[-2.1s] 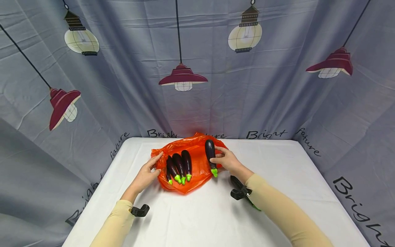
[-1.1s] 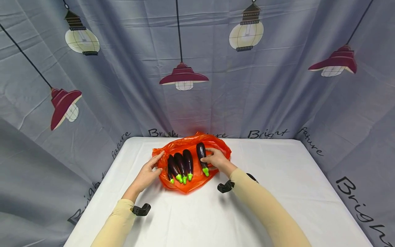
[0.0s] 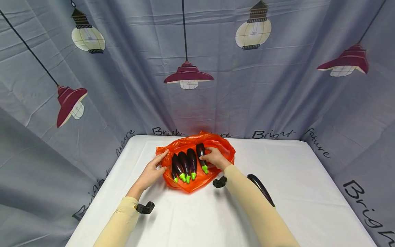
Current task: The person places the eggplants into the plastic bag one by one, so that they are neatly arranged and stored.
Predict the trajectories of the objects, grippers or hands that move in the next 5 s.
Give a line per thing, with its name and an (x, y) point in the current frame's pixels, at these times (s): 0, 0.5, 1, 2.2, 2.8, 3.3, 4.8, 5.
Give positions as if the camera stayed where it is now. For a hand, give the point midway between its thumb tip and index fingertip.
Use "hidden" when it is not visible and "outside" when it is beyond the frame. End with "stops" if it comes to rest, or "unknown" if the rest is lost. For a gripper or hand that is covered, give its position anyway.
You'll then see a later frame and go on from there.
right hand: (206, 154) (204, 155) (205, 156) (211, 154) (221, 154) (236, 155) (258, 176) (261, 179)

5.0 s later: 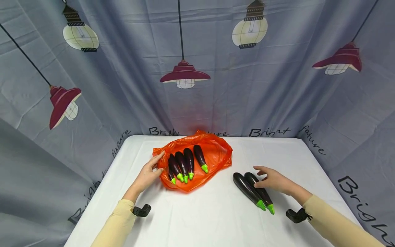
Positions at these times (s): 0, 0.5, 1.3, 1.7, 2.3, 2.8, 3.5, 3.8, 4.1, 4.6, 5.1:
purple eggplant with green stem: (259, 190) (259, 190) (259, 190) (259, 190) (259, 190) (259, 190) (259, 190) (259, 190) (259, 184) (254, 173) (240, 165)
right hand: (258, 177) (263, 182) (263, 184) (263, 184) (263, 186) (262, 186) (262, 186) (263, 186) (263, 180) (258, 169) (244, 162)

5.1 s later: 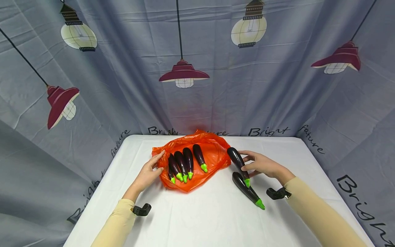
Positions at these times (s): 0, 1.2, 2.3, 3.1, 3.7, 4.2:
purple eggplant with green stem: (239, 165) (215, 157) (208, 155) stops
right hand: (243, 162) (220, 155) (213, 152) (210, 153) stops

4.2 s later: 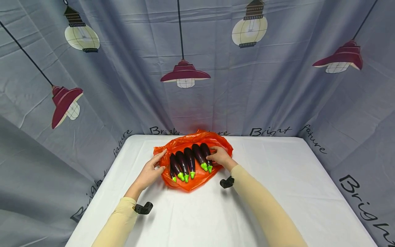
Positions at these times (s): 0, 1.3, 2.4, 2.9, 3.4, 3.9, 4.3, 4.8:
right hand: (212, 153) (222, 152) (237, 155) (243, 162) (247, 169) (248, 174) (249, 177) (250, 179)

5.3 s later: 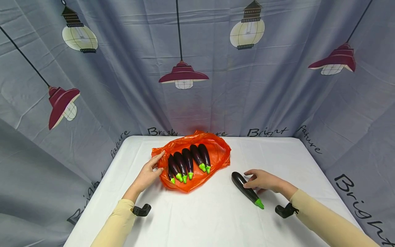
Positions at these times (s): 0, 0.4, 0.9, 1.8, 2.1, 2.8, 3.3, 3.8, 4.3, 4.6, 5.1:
purple eggplant with green stem: (246, 189) (246, 189) (246, 189) (246, 189) (246, 189) (246, 188) (246, 189) (246, 189) (246, 183) (243, 177) (237, 168)
right hand: (249, 181) (249, 182) (249, 185) (249, 187) (249, 187) (249, 187) (249, 187) (249, 187) (249, 180) (247, 174) (241, 165)

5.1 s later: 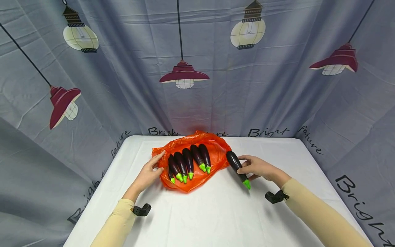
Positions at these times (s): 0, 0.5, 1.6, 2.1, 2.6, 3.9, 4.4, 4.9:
purple eggplant with green stem: (238, 168) (230, 162) (218, 155) (215, 154) stops
right hand: (241, 166) (234, 160) (222, 152) (219, 151) stops

